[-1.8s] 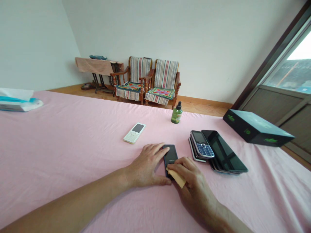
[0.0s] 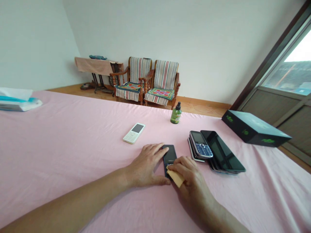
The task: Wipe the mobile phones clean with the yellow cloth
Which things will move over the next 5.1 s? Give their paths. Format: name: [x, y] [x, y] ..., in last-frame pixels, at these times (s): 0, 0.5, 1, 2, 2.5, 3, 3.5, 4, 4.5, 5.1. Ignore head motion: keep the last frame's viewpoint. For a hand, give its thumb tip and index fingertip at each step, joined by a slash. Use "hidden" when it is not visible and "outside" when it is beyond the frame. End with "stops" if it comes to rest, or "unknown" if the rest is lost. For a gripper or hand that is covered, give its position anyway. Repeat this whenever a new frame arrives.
yellow cloth: [176, 178] [176, 179] [176, 172] [175, 173] [180, 176] [178, 174] [179, 174] [178, 173] [177, 172] [181, 171]
right hand: [174, 175]/[166, 173] [174, 173]/[166, 173] [179, 172]/[167, 168] [178, 173]/[165, 168] [182, 175]/[172, 174] [179, 174]/[170, 174] [179, 174]/[171, 173] [182, 176]/[172, 175] [183, 174]/[173, 173] [186, 174]/[174, 172]

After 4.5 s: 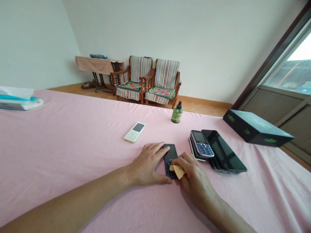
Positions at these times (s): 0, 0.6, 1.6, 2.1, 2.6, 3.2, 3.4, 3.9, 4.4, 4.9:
yellow cloth: [178, 171] [182, 170] [175, 170] [177, 168] [180, 171] [177, 168] [181, 166] [171, 176] [180, 166] [186, 174]
right hand: [184, 174]/[174, 172] [187, 173]/[175, 171] [182, 172]/[171, 170] [184, 171]/[174, 170] [183, 174]/[175, 174] [182, 169]/[174, 170] [186, 169]/[178, 168] [176, 176]/[168, 180] [187, 171]/[178, 168] [188, 178]/[178, 177]

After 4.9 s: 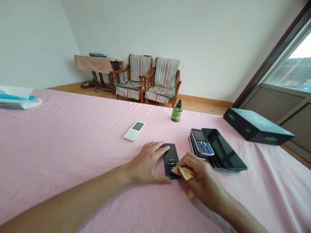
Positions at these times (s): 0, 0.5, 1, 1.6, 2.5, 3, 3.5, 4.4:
black keypad phone: [172, 161] [174, 166] [174, 168] [173, 168] [168, 167] stops
yellow cloth: [185, 173] [177, 181] [172, 158] [171, 166] [171, 177] [170, 149] [175, 178] [178, 172]
left hand: [173, 187]/[172, 149] [171, 194]/[173, 145] [171, 194]/[169, 136] [171, 195]/[169, 136] [167, 194]/[169, 139] [168, 196]/[167, 137] [167, 196]/[168, 139] [167, 195]/[169, 141]
right hand: [188, 177]/[178, 176] [179, 185]/[170, 187] [178, 158]/[170, 160] [175, 165]/[167, 168] [175, 177]/[167, 182] [173, 150]/[166, 151] [179, 179]/[167, 179] [182, 173]/[173, 176]

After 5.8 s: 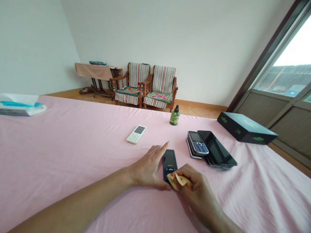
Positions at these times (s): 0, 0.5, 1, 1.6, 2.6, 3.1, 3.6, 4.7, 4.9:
black keypad phone: [170, 166] [169, 162] [167, 155] [163, 155] [165, 159] [158, 157] [163, 159] [164, 158] [165, 158]
yellow cloth: [179, 181] [179, 179] [184, 146] [170, 154] [186, 164] [165, 163] [170, 164] [180, 173] [184, 173]
left hand: [169, 193]/[169, 142] [168, 183]/[178, 155] [163, 162]/[165, 160] [163, 159]/[164, 159] [160, 165]/[158, 162] [159, 164]/[159, 161] [159, 164]/[157, 161] [163, 161]/[165, 159] [166, 161]/[166, 160]
right hand: [173, 177]/[171, 183] [171, 164]/[170, 169] [184, 146]/[179, 145] [174, 155]/[165, 151] [191, 169]/[179, 160] [172, 168]/[159, 162] [178, 167]/[165, 159] [179, 164]/[181, 177] [179, 160]/[179, 168]

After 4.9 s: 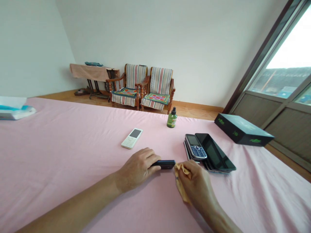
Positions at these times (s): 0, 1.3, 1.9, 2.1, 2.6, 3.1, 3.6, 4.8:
black keypad phone: [162, 164] [160, 161] [158, 163] [157, 158] [160, 164] [168, 161] [165, 161] [165, 163]
yellow cloth: [181, 180] [184, 170] [182, 170] [171, 183] [178, 186] [188, 178] [185, 182] [182, 156]
left hand: [162, 167]/[162, 166] [161, 155]/[158, 163] [162, 157]/[158, 167] [159, 150]/[154, 161] [164, 157]/[164, 166] [158, 171]/[167, 165] [160, 167]/[165, 163] [159, 173]/[163, 173]
right hand: [176, 166]/[176, 175] [181, 159]/[177, 156] [180, 165]/[174, 161] [171, 171]/[163, 170] [170, 166]/[167, 167] [179, 160]/[178, 162] [176, 163]/[175, 169] [184, 157]/[177, 153]

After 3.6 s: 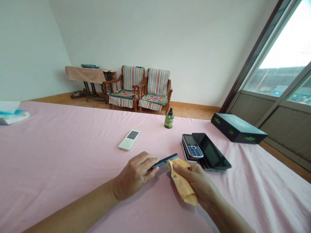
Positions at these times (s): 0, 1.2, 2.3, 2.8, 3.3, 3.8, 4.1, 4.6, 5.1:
black keypad phone: [163, 162] [163, 163] [164, 161] [160, 166] [157, 161] [158, 167] [155, 167] stops
yellow cloth: [182, 182] [179, 156] [157, 176] [167, 165] [169, 163] [174, 170] [167, 174] [170, 172] [164, 177]
left hand: [157, 168]/[162, 164] [157, 174]/[161, 173] [156, 174]/[157, 174] [155, 172]/[156, 174] [156, 165]/[157, 167] [159, 169]/[163, 162] [158, 168]/[161, 163] [158, 168]/[161, 164] [159, 168]/[161, 166]
right hand: [173, 164]/[173, 170] [181, 157]/[174, 153] [166, 174]/[154, 169] [174, 168]/[162, 160] [169, 164]/[162, 158] [172, 164]/[168, 161] [173, 173]/[162, 163] [173, 172]/[161, 163] [171, 175]/[159, 166]

